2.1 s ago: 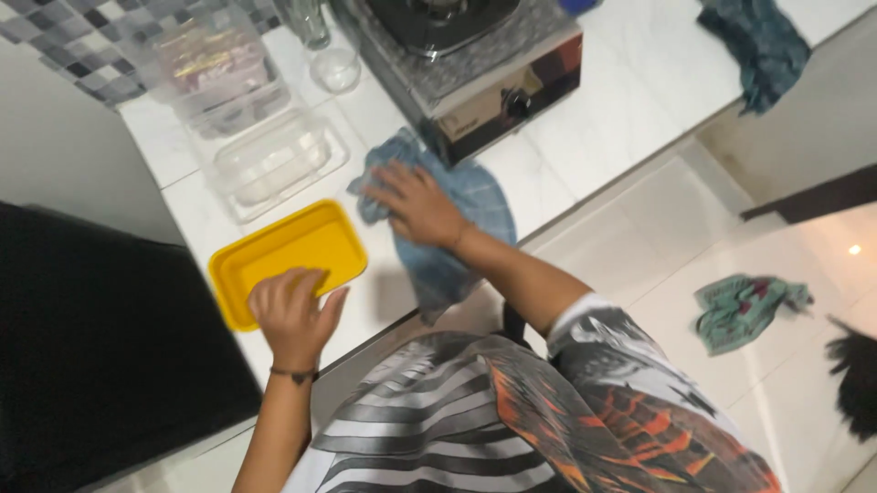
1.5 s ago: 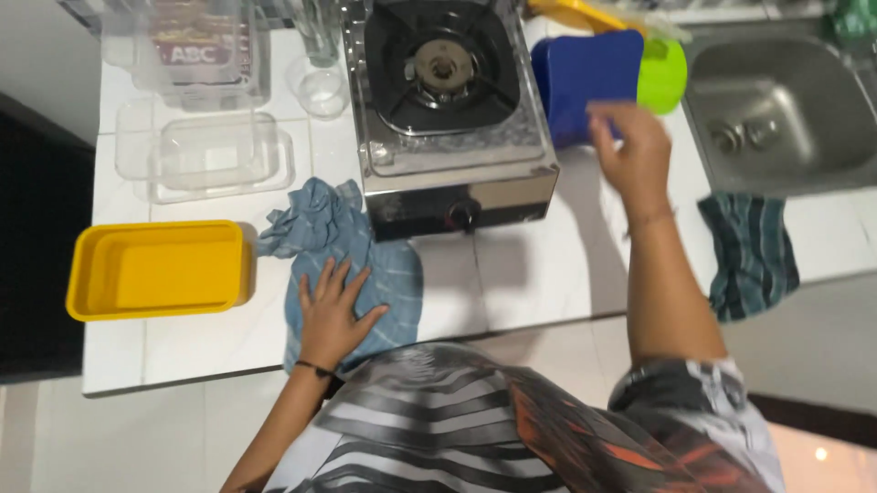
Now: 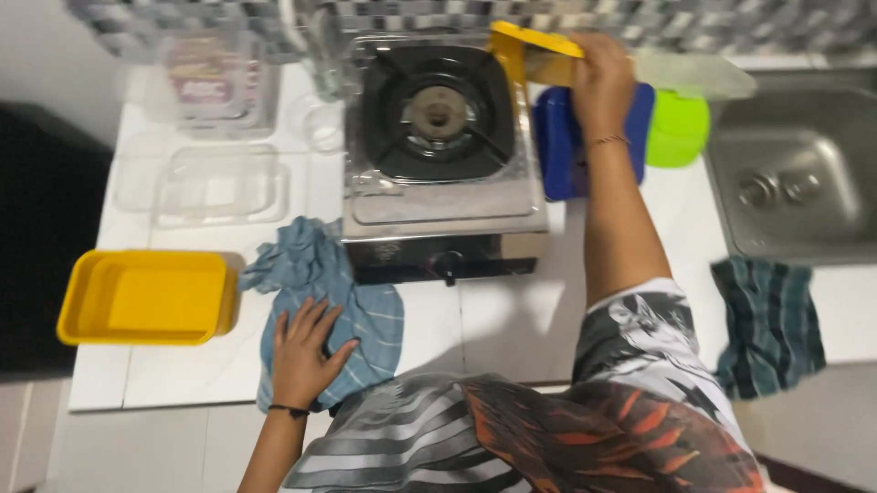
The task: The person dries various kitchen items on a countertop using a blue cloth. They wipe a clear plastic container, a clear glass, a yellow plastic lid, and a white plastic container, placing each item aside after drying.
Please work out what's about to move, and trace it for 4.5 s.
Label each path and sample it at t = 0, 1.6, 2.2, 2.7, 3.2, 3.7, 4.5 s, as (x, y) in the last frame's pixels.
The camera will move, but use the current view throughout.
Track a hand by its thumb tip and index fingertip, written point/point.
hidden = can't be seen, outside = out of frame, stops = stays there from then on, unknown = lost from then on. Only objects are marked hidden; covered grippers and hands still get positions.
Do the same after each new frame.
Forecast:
clear lid with cream rim: (692, 75) hidden (478, 249) outside outside outside outside
thin transparent plastic lid: hidden hidden hidden outside outside outside (457, 398)
yellow plastic lid: (537, 41) (410, 183) hidden hidden hidden hidden hidden
left hand: (359, 343)/(341, 309) (212, 463)/(202, 454) outside outside outside outside outside

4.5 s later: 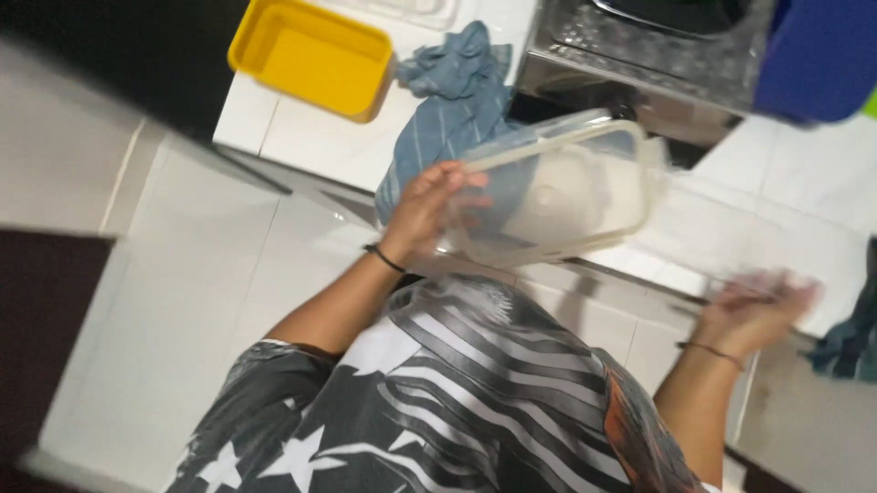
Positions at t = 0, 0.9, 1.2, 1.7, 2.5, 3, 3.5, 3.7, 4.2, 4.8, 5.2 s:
blue striped cloth: (449, 123) (542, 141) (520, 149) (631, 163) (521, 167) (548, 177) (578, 184) (587, 180) (559, 159) (551, 174) (550, 176)
clear lid with cream rim: (555, 189) (416, 193) (399, 195) (472, 140) (455, 172) (477, 169) (482, 189) (480, 179) (484, 148) stops
left hand: (455, 170)/(466, 163) (329, 192)/(337, 173) (318, 181)/(333, 163) (409, 116)/(421, 110) (418, 180)/(417, 142) (426, 178)/(429, 148) (409, 203)/(438, 186) (405, 176)/(417, 169) (425, 165)/(427, 176) (430, 195)/(441, 180) (429, 196)/(437, 178)
right hand: (814, 291)/(772, 283) (520, 223)/(542, 174) (492, 224)/(498, 214) (731, 152)/(714, 139) (469, 182)/(471, 144) (505, 183)/(511, 145) (600, 168)/(604, 147) (625, 169)/(626, 156) (593, 172)/(603, 137) (500, 146)/(511, 112) (505, 150)/(516, 118)

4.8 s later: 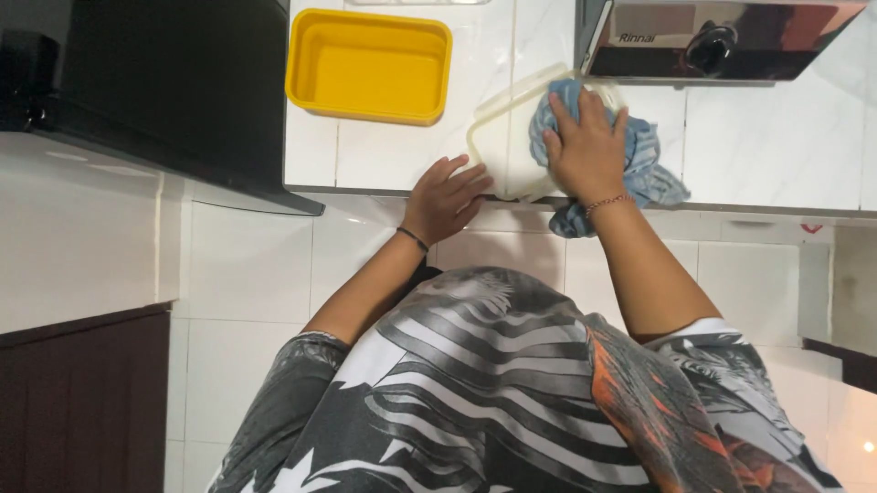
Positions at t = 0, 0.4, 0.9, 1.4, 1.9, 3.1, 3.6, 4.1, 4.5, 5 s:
blue striped cloth: (610, 153) (609, 155) (588, 168) (621, 148) (605, 161) (628, 183) (660, 160) (630, 185) (657, 181) (572, 144)
clear lid with cream rim: (534, 137) (531, 139) (532, 139) (533, 152) (526, 160) (528, 152) (526, 153) (526, 152) (533, 159) (517, 160)
left hand: (478, 199)/(488, 182) (477, 201)/(483, 181) (489, 201)/(478, 178) (487, 203)/(471, 179) (492, 209)/(479, 179) (483, 208)/(472, 177) (483, 211)/(470, 181) (458, 165)/(465, 141) (499, 207)/(512, 185) (501, 210)/(511, 183)
right hand: (542, 133)/(549, 95) (548, 135)/(554, 99) (526, 162)/(529, 124) (632, 107)/(637, 105) (538, 131)/(543, 115) (606, 171)/(607, 159) (574, 159)/(585, 122) (571, 193)/(587, 182) (691, 124)/(686, 131) (483, 135)/(478, 116)

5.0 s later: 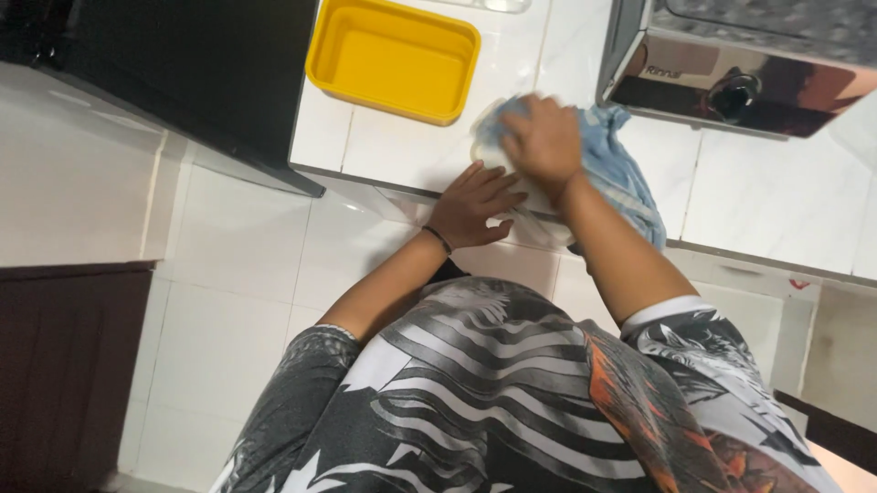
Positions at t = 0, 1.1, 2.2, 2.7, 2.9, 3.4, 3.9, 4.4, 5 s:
blue striped cloth: (589, 162) (634, 172) (653, 183) (632, 183) (613, 181) (609, 176) (648, 187) (684, 191) (590, 191)
clear lid with cream rim: (532, 171) (536, 159) (546, 171) (547, 167) (534, 171) (531, 172) (541, 164) (576, 175) (522, 156)
left hand: (509, 220)/(523, 194) (509, 208)/(523, 188) (508, 215)/(510, 194) (507, 216)/(508, 194) (507, 218)/(509, 197) (506, 215)/(505, 194) (504, 215)/(505, 191) (510, 180)/(503, 177) (472, 160)/(471, 157)
right hand: (500, 143)/(497, 123) (667, 129)/(657, 110) (572, 181)/(571, 146) (537, 139)/(540, 115) (516, 138)/(521, 118) (518, 141)/(518, 117) (584, 146)/(592, 122) (680, 139)/(680, 140) (509, 195)/(505, 160)

